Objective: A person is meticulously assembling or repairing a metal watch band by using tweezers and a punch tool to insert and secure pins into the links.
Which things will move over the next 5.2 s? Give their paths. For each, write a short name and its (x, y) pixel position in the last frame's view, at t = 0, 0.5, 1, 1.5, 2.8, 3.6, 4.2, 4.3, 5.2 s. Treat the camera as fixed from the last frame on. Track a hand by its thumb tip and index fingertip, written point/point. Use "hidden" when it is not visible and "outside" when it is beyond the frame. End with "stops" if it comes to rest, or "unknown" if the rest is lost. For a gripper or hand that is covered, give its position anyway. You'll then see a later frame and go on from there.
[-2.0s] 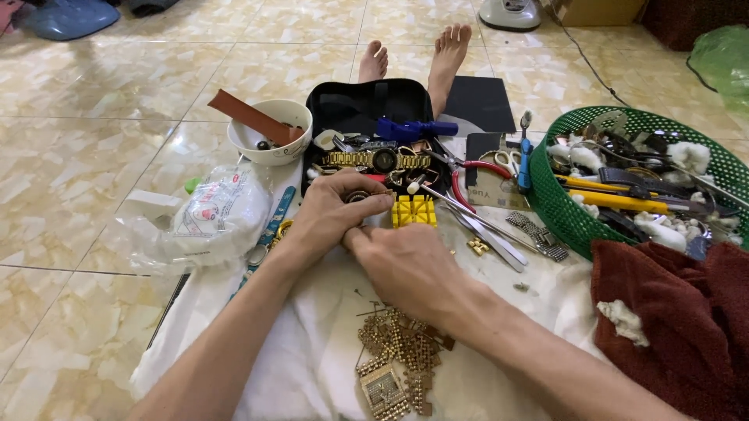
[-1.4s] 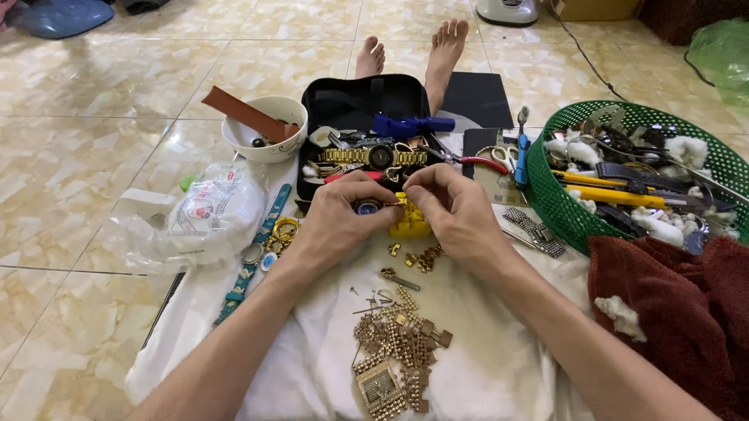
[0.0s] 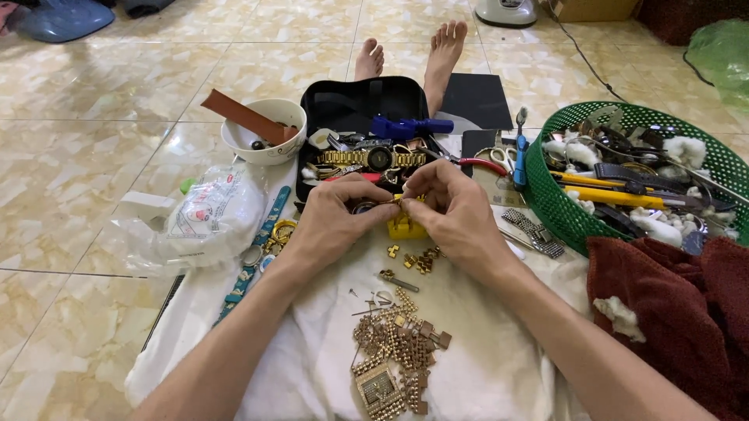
small metal hammer: hidden hidden hidden (440, 199) (442, 176) (436, 184) (435, 182) (433, 188) (438, 176)
left hand: (397, 207)/(396, 198) (395, 205)/(394, 198) (395, 204)/(396, 199) (390, 201)/(390, 194) (378, 207)/(383, 195) (388, 206)/(384, 197) stops
right hand: (411, 206)/(405, 186) (409, 207)/(402, 188) (412, 205)/(392, 199) (454, 220)/(455, 208) (476, 192)/(463, 184) (476, 194)/(468, 190) (474, 196)/(465, 193) (473, 204)/(466, 200) (484, 188)/(473, 183)

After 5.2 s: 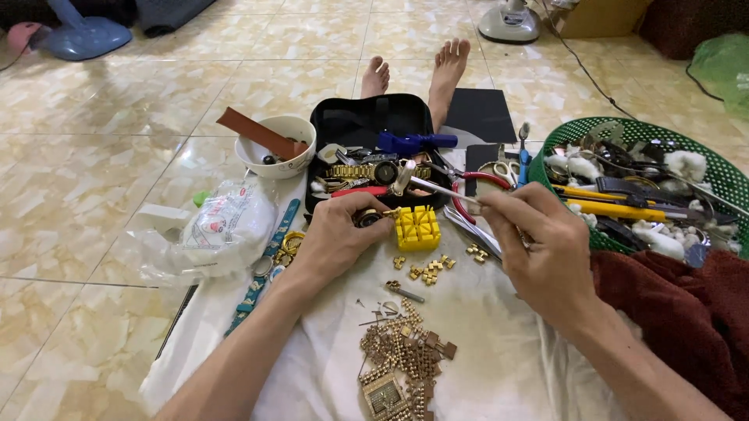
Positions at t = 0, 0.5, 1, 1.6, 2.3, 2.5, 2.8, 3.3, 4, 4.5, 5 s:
small metal hammer: (441, 191) (435, 206) (443, 187) (437, 196) (433, 203) (433, 202) (432, 211) (440, 189) (435, 201) stops
right hand: (486, 202)/(475, 198) (473, 216)/(465, 214) (488, 206)/(475, 196) (482, 212)/(469, 203) (478, 220)/(469, 216) (478, 222)/(466, 215) (476, 220)/(461, 215) (485, 209)/(473, 203) (478, 222)/(467, 219) (472, 227)/(454, 224) (477, 222)/(464, 219)

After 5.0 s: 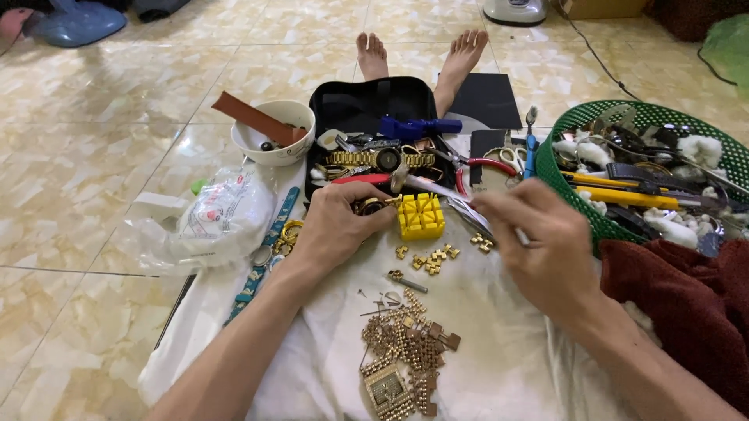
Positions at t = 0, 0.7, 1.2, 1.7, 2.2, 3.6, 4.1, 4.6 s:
small metal hammer: (438, 189) (438, 202) (439, 198) (443, 178) (438, 192) (437, 202) (447, 174) (440, 196)
right hand: (483, 210)/(469, 207) (477, 214)/(469, 212) (477, 215)/(470, 212) (494, 201)/(480, 196) (486, 217)/(465, 213) (475, 226)/(463, 220) (495, 203)/(495, 185) (483, 220)/(475, 217)

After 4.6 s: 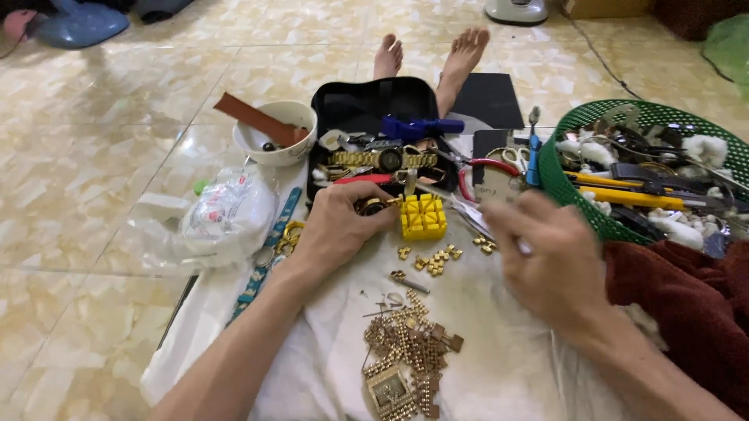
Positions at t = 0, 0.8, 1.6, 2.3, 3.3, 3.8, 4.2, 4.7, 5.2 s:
small metal hammer: (444, 196) (443, 190) (448, 178) (447, 179) (451, 177) (439, 204) (440, 193) (441, 202) (446, 180)
right hand: (486, 221)/(479, 218) (496, 220)/(483, 203) (502, 207)/(490, 195) (494, 208)/(488, 196) (492, 211)/(486, 194) (479, 230)/(471, 213) (485, 225)/(472, 215) (483, 232)/(470, 221) (497, 213)/(484, 203)

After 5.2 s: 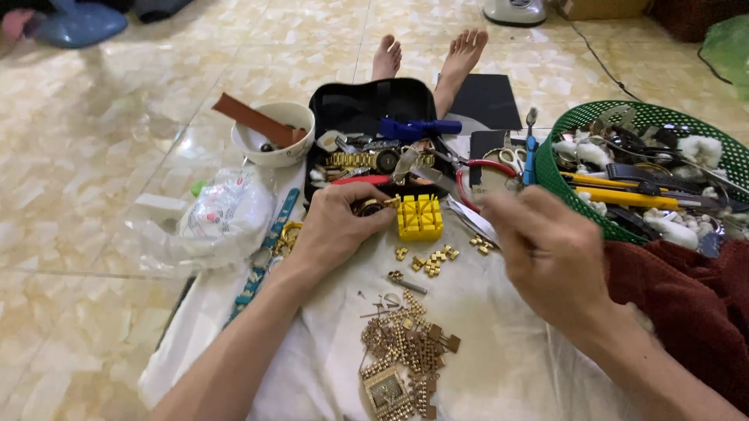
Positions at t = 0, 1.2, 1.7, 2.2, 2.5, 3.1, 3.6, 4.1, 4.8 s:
small metal hammer: (442, 181) (437, 201) (442, 181) (432, 211) (453, 184) (466, 192) (452, 164) stops
left hand: (396, 213)/(392, 201) (398, 211)/(394, 201) (395, 213)/(390, 201) (396, 214)/(392, 203) (396, 213)/(394, 202) (388, 194)/(395, 194) (390, 192)/(398, 198) (392, 198)/(401, 201) (398, 199)/(396, 192)
right hand: (494, 213)/(480, 204) (488, 228)/(466, 228) (487, 214)/(477, 203) (469, 246)/(454, 232) (488, 218)/(481, 204) (480, 210)/(476, 196) (408, 202)/(401, 195) stops

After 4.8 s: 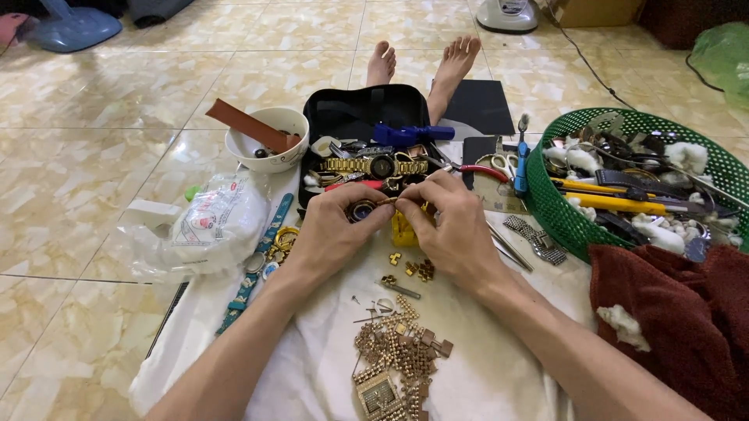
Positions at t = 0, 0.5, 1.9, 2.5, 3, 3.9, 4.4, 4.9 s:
small metal hammer: (447, 171) (447, 171) (447, 171) (447, 171) (461, 198) (447, 200) (443, 193) (440, 199)
yellow watch band holder block: (407, 226) (429, 220) (421, 226) stops
right hand: (403, 205)/(399, 202) (410, 242)/(414, 193) (425, 250)/(417, 186) (434, 217)/(435, 189) (474, 210)/(477, 213) (488, 215)/(473, 214) (482, 223)/(470, 219) (484, 229)/(469, 219)

